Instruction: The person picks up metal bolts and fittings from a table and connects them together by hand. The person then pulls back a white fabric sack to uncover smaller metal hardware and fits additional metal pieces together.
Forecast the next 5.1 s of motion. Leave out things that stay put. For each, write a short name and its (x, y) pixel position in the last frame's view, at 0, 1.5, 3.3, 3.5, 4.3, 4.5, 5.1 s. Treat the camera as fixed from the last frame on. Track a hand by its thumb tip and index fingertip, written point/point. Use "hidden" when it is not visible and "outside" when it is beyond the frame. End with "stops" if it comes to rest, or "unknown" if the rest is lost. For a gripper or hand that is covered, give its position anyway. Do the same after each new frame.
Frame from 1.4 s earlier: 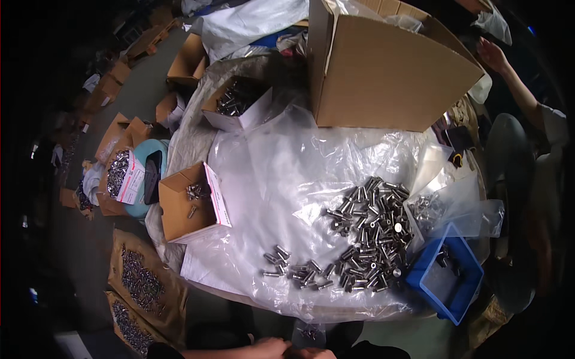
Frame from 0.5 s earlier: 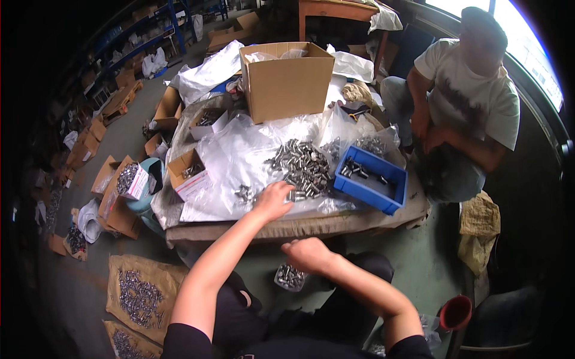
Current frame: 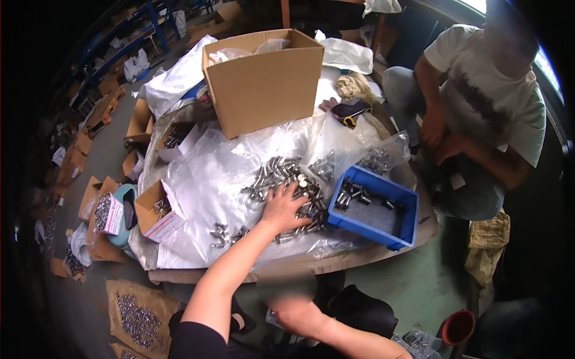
handful of metal bolts: hidden (245, 188) (234, 287) (234, 273) (236, 275) (234, 268) (236, 276)
left hand: (307, 222)/(307, 196) (233, 181)/(238, 174) (224, 268)/(231, 265) (218, 256)/(228, 254) (227, 253)/(237, 256) (229, 249)/(237, 248) (248, 277)/(240, 268)
right hand: (284, 312)/(281, 305) (222, 321)/(212, 277) (251, 279)/(247, 276) (261, 252)/(258, 254) (284, 240)/(283, 233) (305, 227)/(309, 224) (253, 287)/(250, 272)

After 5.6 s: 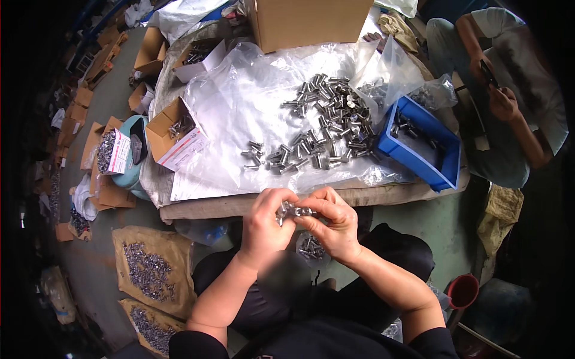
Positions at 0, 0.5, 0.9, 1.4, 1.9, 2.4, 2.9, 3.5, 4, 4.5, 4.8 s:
handful of metal bolts: (289, 212) (281, 218) (268, 216) (245, 235) (253, 275) (280, 277) (280, 290) (272, 300) (264, 291) (258, 284) (271, 286)
left hand: (290, 213)/(290, 199) (287, 215)/(294, 204) (281, 219)/(277, 207) (259, 236)/(250, 214) (262, 270)/(249, 251) (297, 269)/(285, 241) (275, 276)/(280, 249) (276, 295)/(280, 257) (256, 276)/(257, 260) (268, 282)/(255, 254) (279, 285)/(263, 251)
right hand: (299, 220)/(298, 203) (319, 198)/(313, 190) (284, 222)/(285, 209) (271, 239)/(273, 227) (260, 280)/(252, 260) (283, 274)/(287, 265) (305, 247)/(307, 245) (292, 259)/(285, 265) (291, 260)/(277, 260) (291, 274)/(280, 267) (278, 286)/(273, 274)

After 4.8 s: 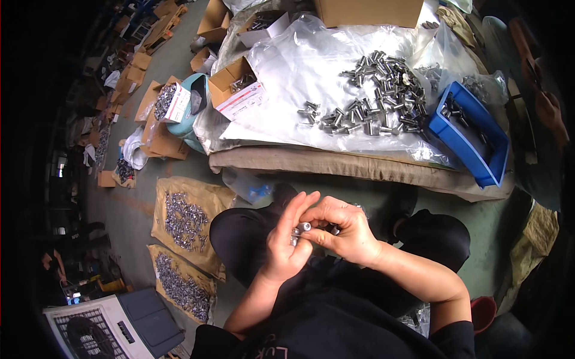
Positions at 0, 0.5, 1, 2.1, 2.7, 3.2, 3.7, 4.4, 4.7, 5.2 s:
handful of metal bolts: (299, 232) (306, 236) (299, 236) (312, 227) (290, 230) (299, 231) (305, 227) (308, 231) (312, 224) (319, 218)
left hand: (307, 234)/(300, 192) (309, 234)/(295, 189) (297, 215)/(302, 215) (301, 204)/(310, 209) (287, 224)/(294, 208) (288, 209)/(307, 222) (291, 216)/(305, 218) (300, 234)/(297, 224) (299, 220)/(309, 215) (313, 208)/(333, 205)
right hand: (306, 233)/(305, 219) (314, 237)/(312, 228) (349, 190)/(344, 188) (321, 219)/(317, 206) (333, 213)/(325, 211) (313, 234)/(309, 218) (316, 229)/(315, 218) (314, 234)/(313, 226) (312, 233)/(312, 222) (314, 238)/(309, 227)

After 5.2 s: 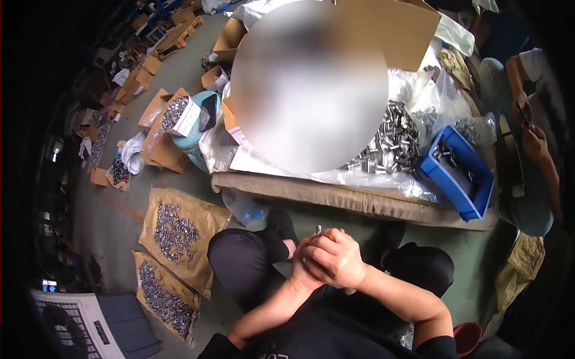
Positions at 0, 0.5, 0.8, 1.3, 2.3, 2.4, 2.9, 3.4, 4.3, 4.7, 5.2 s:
handful of metal bolts: (316, 244) (323, 252) (308, 266) (297, 265) (292, 252) (292, 252) (294, 251) (299, 254) (288, 279) (301, 272) (309, 274)
flanged metal bolt: hidden (343, 233) (317, 249) (317, 241) (315, 241) (314, 242) (313, 243) (316, 243) hidden hidden hidden
left hand: (310, 235)/(329, 234) (314, 234)/(326, 237) (310, 240)/(322, 255) (292, 242)/(304, 245) (306, 253)/(304, 237) (307, 252)/(304, 236) (302, 250)/(304, 235) (304, 251)/(305, 235) (282, 259)/(297, 269) (296, 251)/(307, 261) (305, 251)/(319, 254)
right hand: (311, 261)/(307, 251) (344, 236)/(337, 229) (322, 239)/(321, 242) (325, 246)/(320, 235) (327, 243)/(318, 235) (328, 243)/(318, 234) (326, 248)/(320, 236) (326, 249)/(322, 237) (250, 130)/(253, 131) (321, 219)/(314, 213) (316, 254)/(315, 239)

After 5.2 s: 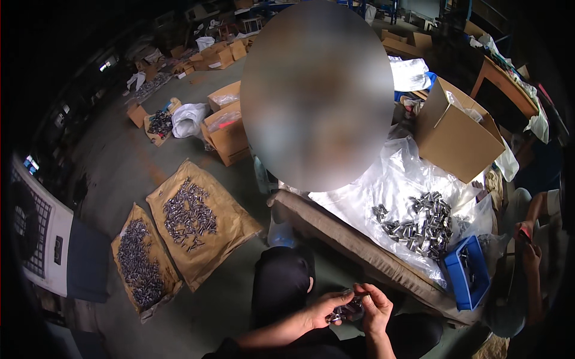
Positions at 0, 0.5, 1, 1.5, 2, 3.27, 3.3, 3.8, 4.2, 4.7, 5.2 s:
handful of metal bolts: (341, 311) (339, 301) (343, 301) (348, 299) (351, 300) (355, 299) (355, 299) (355, 299) (351, 301) (355, 302) (349, 308)
flanged metal bolt: hidden hidden (363, 294) (368, 302) (367, 299) (383, 302) (383, 303) hidden hidden hidden hidden
left hand: (348, 292)/(356, 298) (352, 294)/(353, 291) (353, 290)/(356, 286) (360, 294)/(361, 289) (361, 288)/(361, 286) (364, 291)/(366, 288) (362, 288)/(365, 286) (362, 287)/(365, 285) (363, 299)/(364, 290) (365, 290)/(368, 285) (351, 288)/(362, 295)
right hand: (363, 297)/(364, 285) (362, 296)/(362, 292) (367, 300)/(368, 291) (372, 302)/(375, 293) (374, 294)/(368, 293) (384, 300)/(383, 293) (388, 299)/(386, 294) (376, 299)/(378, 293) (373, 305)/(378, 297) (387, 294)/(383, 289) (367, 297)/(366, 296)

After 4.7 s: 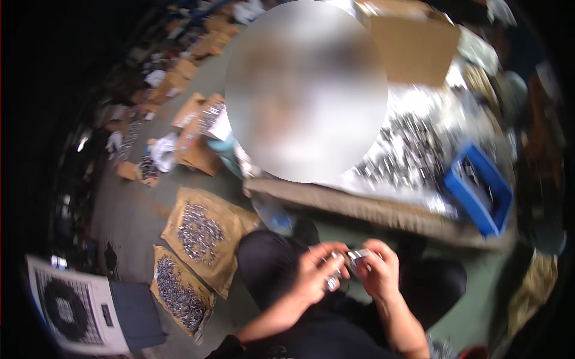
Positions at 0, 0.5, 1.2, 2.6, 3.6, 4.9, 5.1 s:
handful of metal bolts: (334, 272) (342, 277) (344, 284) (332, 277) (334, 286) (332, 279) (334, 285)
left hand: (341, 257)/(346, 250) (337, 256)/(352, 260) (341, 261)/(349, 264) (345, 272)/(347, 261) (338, 265)/(348, 257) (345, 275)/(350, 260) (344, 273)/(348, 258)
right hand: (370, 254)/(367, 249) (356, 261)/(356, 259) (360, 269)/(364, 264) (359, 272)/(360, 260) (352, 275)/(350, 271) (360, 272)/(360, 261) (359, 275)/(360, 264)

